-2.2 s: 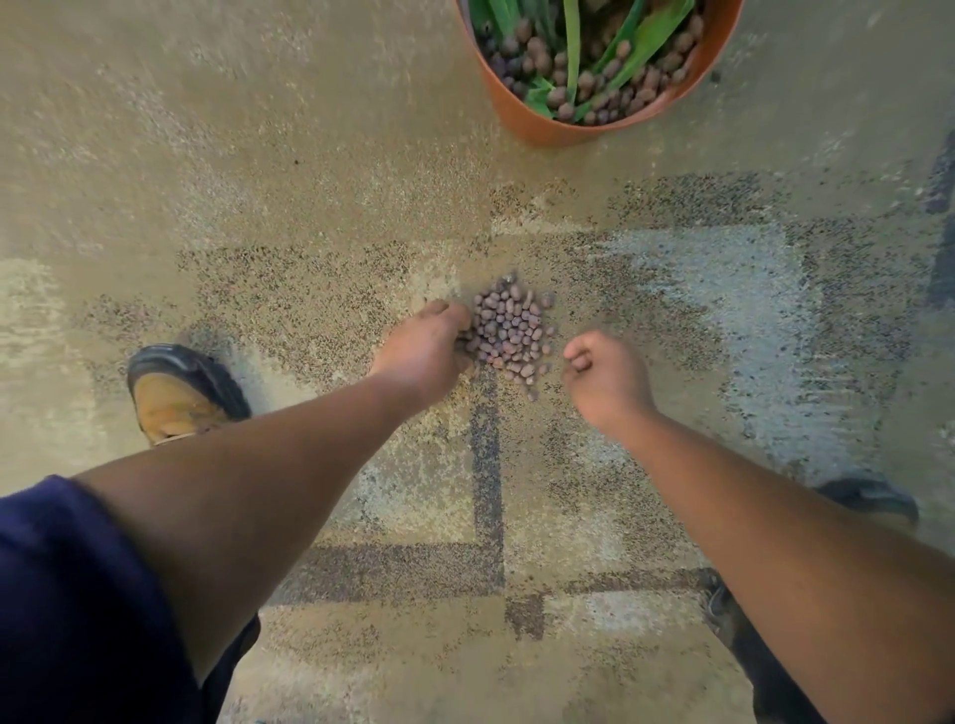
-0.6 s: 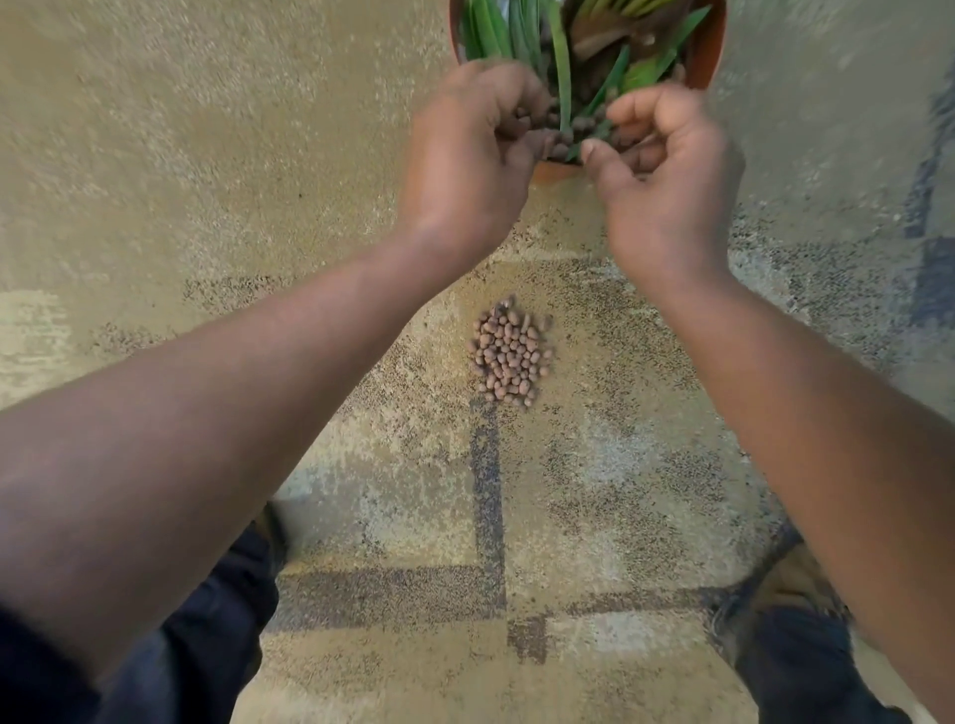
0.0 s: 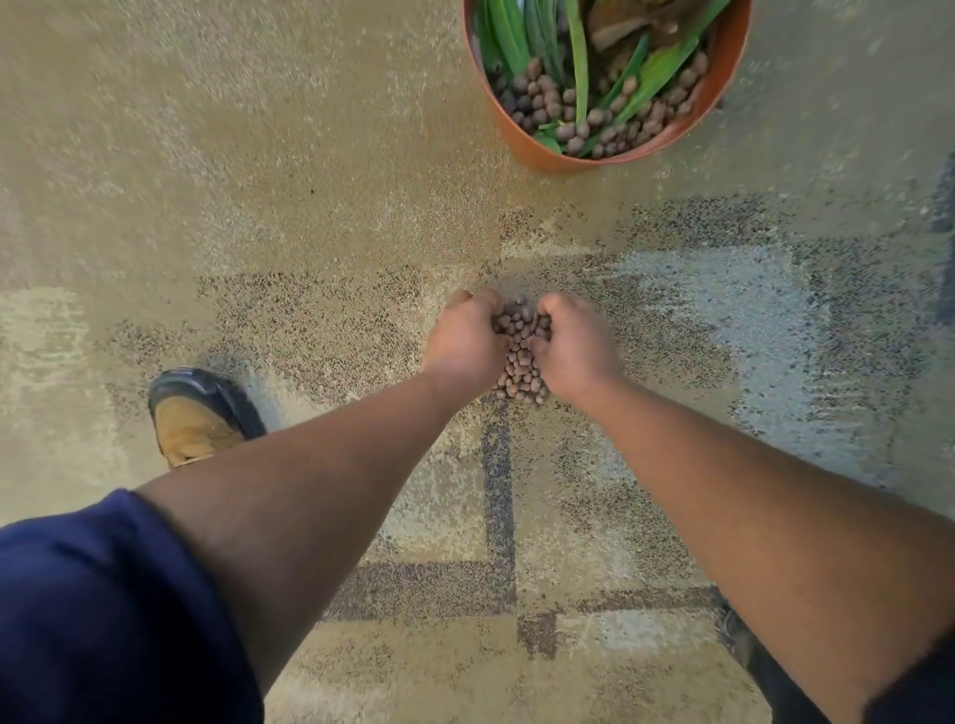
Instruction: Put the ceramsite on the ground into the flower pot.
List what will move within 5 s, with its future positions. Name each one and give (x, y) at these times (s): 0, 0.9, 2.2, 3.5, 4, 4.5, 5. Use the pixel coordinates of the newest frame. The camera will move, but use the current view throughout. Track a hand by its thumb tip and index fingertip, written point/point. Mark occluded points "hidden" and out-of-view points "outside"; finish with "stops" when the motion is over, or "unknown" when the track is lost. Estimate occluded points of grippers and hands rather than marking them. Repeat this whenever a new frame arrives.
handful of brown clay pebbles: (501, 321) (498, 254) hidden hidden hidden hidden hidden
handful of brown clay pebbles: (542, 327) (591, 225) hidden hidden hidden hidden hidden
handful of brown clay pebbles: hidden hidden (517, 313) (552, 179) (519, 90) hidden hidden
left hand: (489, 338)/(502, 311) (514, 244)/(519, 229) (491, 309)/(514, 275) (543, 203)/(547, 174) (522, 97)/(548, 54) (485, 233)/(491, 203) (488, 370)/(514, 331)
right hand: (536, 339)/(536, 319) (582, 226)/(589, 202) (535, 323)/(529, 304) (552, 210)/(574, 165) (611, 109)/(626, 94) (578, 253)/(576, 236) (534, 378)/(540, 361)

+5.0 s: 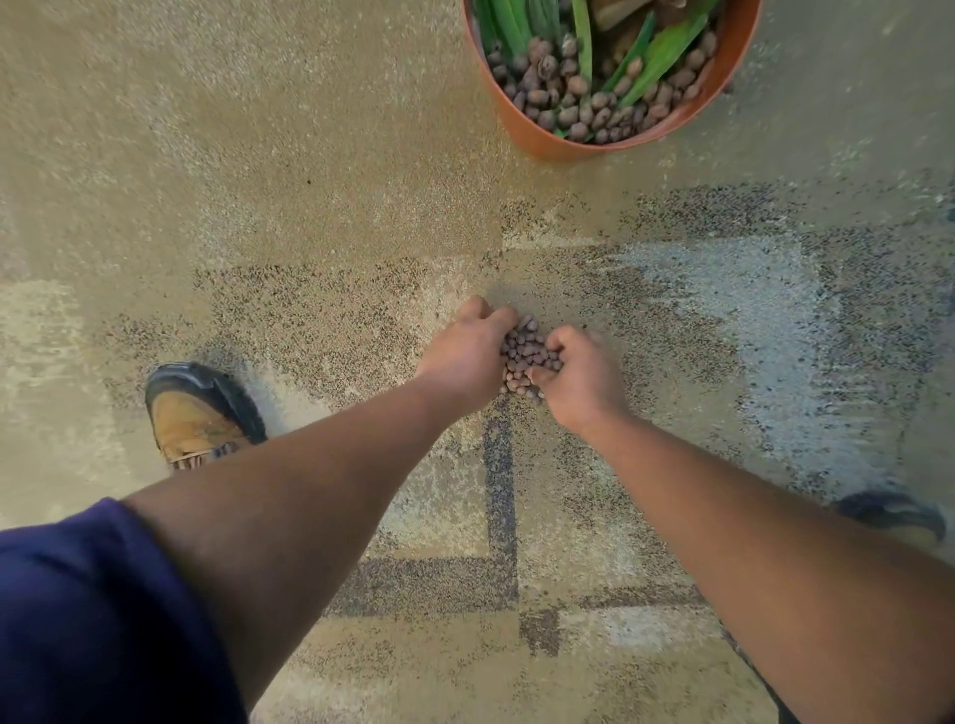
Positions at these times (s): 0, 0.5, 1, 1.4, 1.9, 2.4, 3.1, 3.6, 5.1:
handful of brown clay pebbles: (509, 343) (498, 344) (484, 341) (483, 341) (512, 80) (524, 64) hidden hidden hidden
handful of brown clay pebbles: (551, 360) (565, 354) (558, 351) (566, 349) (617, 101) (626, 84) hidden hidden hidden
handful of brown clay pebbles: hidden hidden hidden hidden hidden hidden hidden (529, 332) (618, 96)
left hand: (489, 364)/(516, 324) (490, 345)/(503, 334) (470, 339)/(483, 337) (471, 336)/(486, 339) (538, 78)/(554, 66) (516, 60)/(532, 49) (483, 179)/(472, 140) (502, 363)/(509, 332) (495, 353)/(512, 331)
right hand: (536, 372)/(542, 355) (555, 361)/(548, 355) (554, 356)/(551, 351) (550, 361)/(548, 354) (608, 110)/(622, 84) (613, 77)/(618, 66) (563, 216)/(556, 202) (524, 338)/(523, 327) (610, 115)/(614, 89)

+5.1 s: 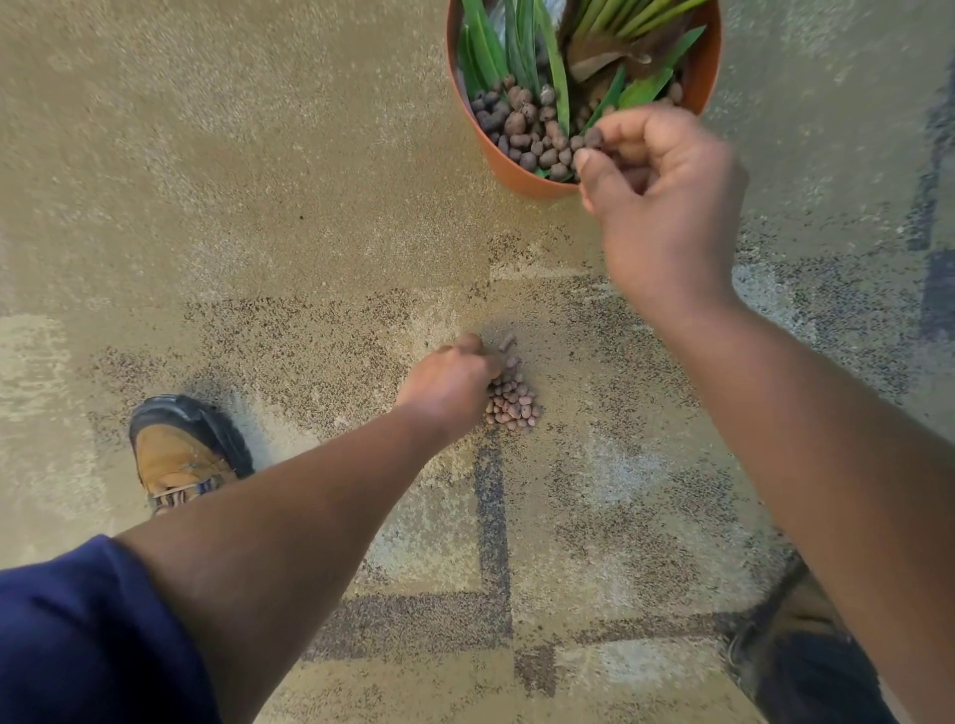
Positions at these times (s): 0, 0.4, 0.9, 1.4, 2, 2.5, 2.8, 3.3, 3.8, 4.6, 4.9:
handful of brown clay pebbles: (494, 376) (491, 377) (534, 137) hidden hidden hidden hidden hidden hidden hidden hidden
handful of brown clay pebbles: hidden hidden hidden hidden (532, 397) (541, 394) (552, 377) (583, 218) (592, 132) hidden hidden
handful of brown clay pebbles: hidden hidden hidden hidden (502, 397) (491, 395) (482, 390) (480, 382) (518, 107) hidden hidden
left hand: (484, 380)/(501, 359) (480, 378)/(499, 366) (529, 136)/(549, 128) (498, 138)/(505, 121) (493, 409)/(505, 373) (482, 390)/(495, 388) (477, 387)/(486, 376) (469, 379)/(480, 380) (525, 118)/(537, 108) (493, 219)/(520, 196) (494, 388)/(515, 331)
right hand: (587, 156)/(590, 133) (589, 146)/(606, 99) (620, 172)/(637, 133) (577, 197)/(582, 179) (520, 401)/(529, 395) (521, 401)/(518, 390) (532, 388)/(532, 374) (553, 236)/(563, 207) (573, 147)/(583, 115) (565, 275)/(560, 249) (520, 380)/(530, 323)

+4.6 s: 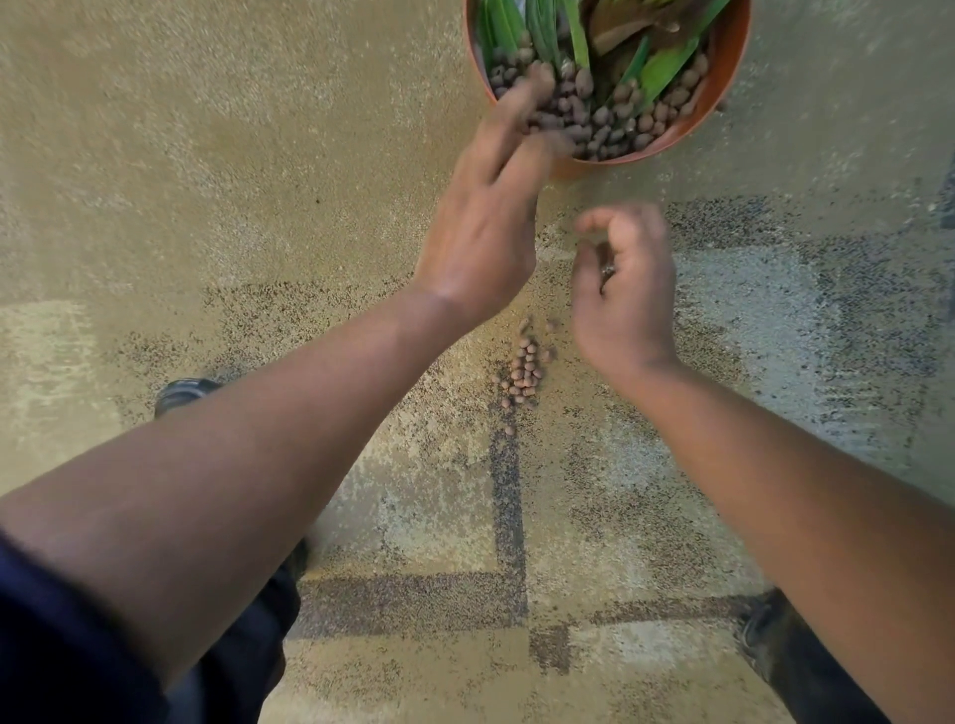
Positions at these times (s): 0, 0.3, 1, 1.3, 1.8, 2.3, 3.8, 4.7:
handful of brown clay pebbles: hidden (524, 360) (525, 362) (526, 331) (527, 269) (573, 117) hidden hidden
handful of brown clay pebbles: hidden hidden (550, 368) (560, 368) (582, 258) (606, 108) hidden hidden
left hand: (512, 198)/(539, 173) (511, 371)/(532, 313) (514, 360)/(526, 363) (522, 363)/(528, 359) (536, 280)/(543, 270) (545, 117)/(547, 112) (497, 360)/(517, 361) (500, 389)/(519, 396)
right hand: (583, 255)/(579, 229) (536, 363)/(546, 306) (549, 369)/(544, 368) (557, 373)/(556, 372) (577, 257)/(584, 242) (604, 107)/(609, 101) (531, 400)/(531, 385) (550, 404)/(550, 402)

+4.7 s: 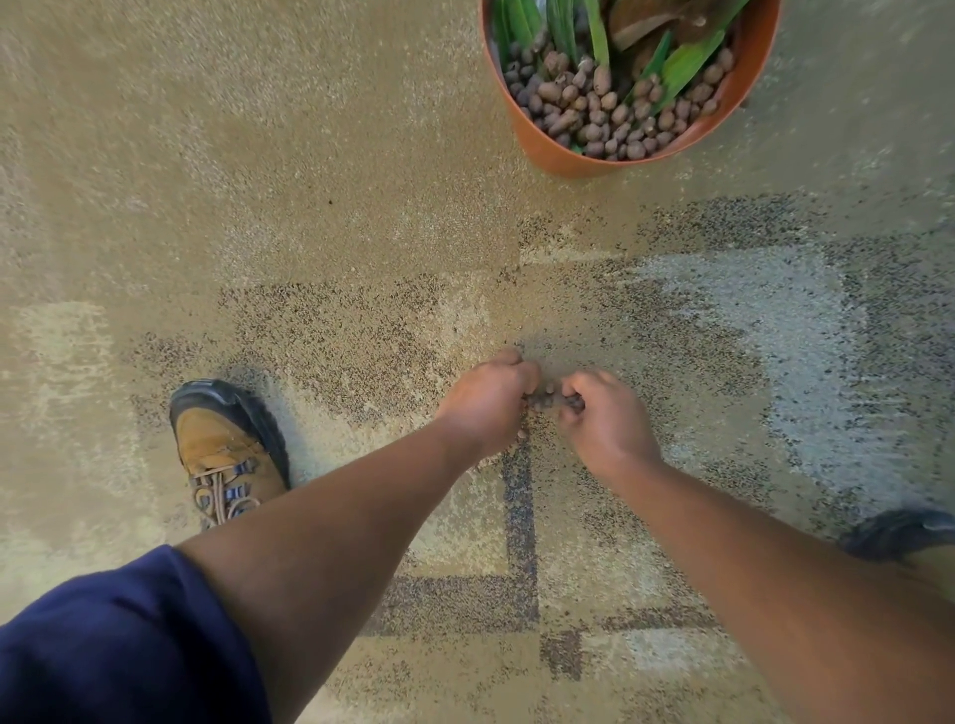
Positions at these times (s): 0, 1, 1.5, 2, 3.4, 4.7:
handful of brown clay pebbles: (552, 399) (625, 83) hidden hidden hidden hidden
few brown clay pebbles: hidden (550, 392) (550, 392) (550, 392) (551, 406) (616, 111)
left hand: (513, 393)/(533, 399) (592, 86)/(604, 68) (557, 165)/(560, 143) (542, 467)/(533, 399) (532, 399)/(546, 407) (557, 111)/(579, 75)
right hand: (564, 408)/(563, 406) (626, 101)/(649, 73) (611, 183)/(616, 155) (548, 417)/(553, 367) (557, 410)/(554, 410) (637, 149)/(640, 113)

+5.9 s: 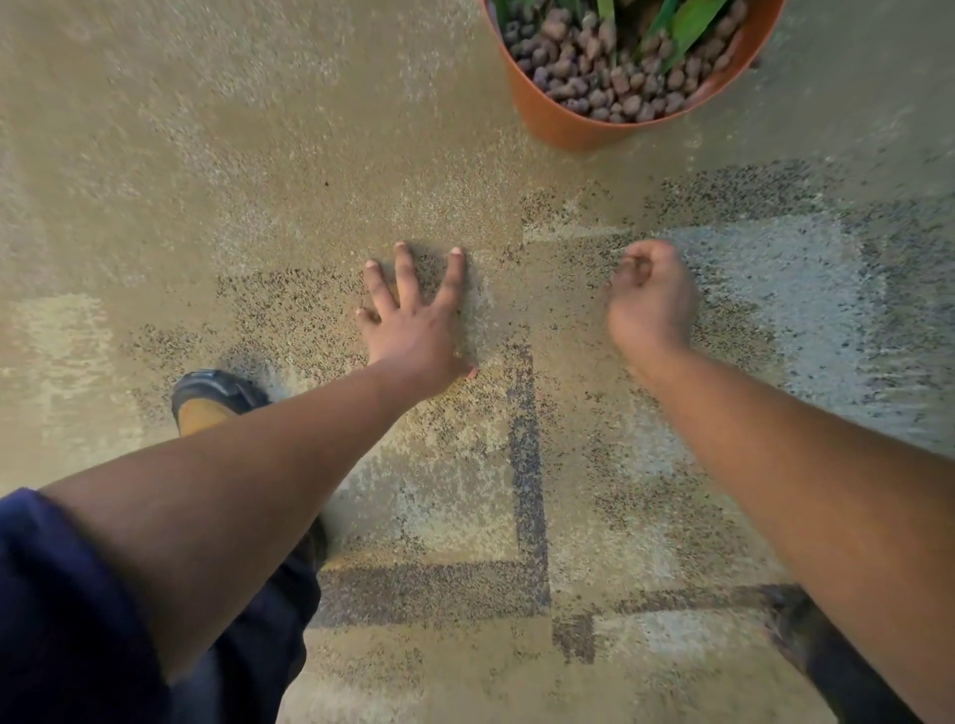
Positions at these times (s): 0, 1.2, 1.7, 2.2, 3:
single brown clay pebble: (757, 61) (757, 61) (766, 57) (776, 49) (733, 139)
left hand: (473, 367)/(454, 246) (508, 344)/(513, 298) (514, 325)/(513, 263) (533, 346)/(517, 279) (538, 347)/(514, 289)
right hand: (622, 265)/(614, 255) (753, 182)/(755, 164) (748, 57)/(739, 49) (784, 58)/(762, 52) (719, 144)/(721, 142)

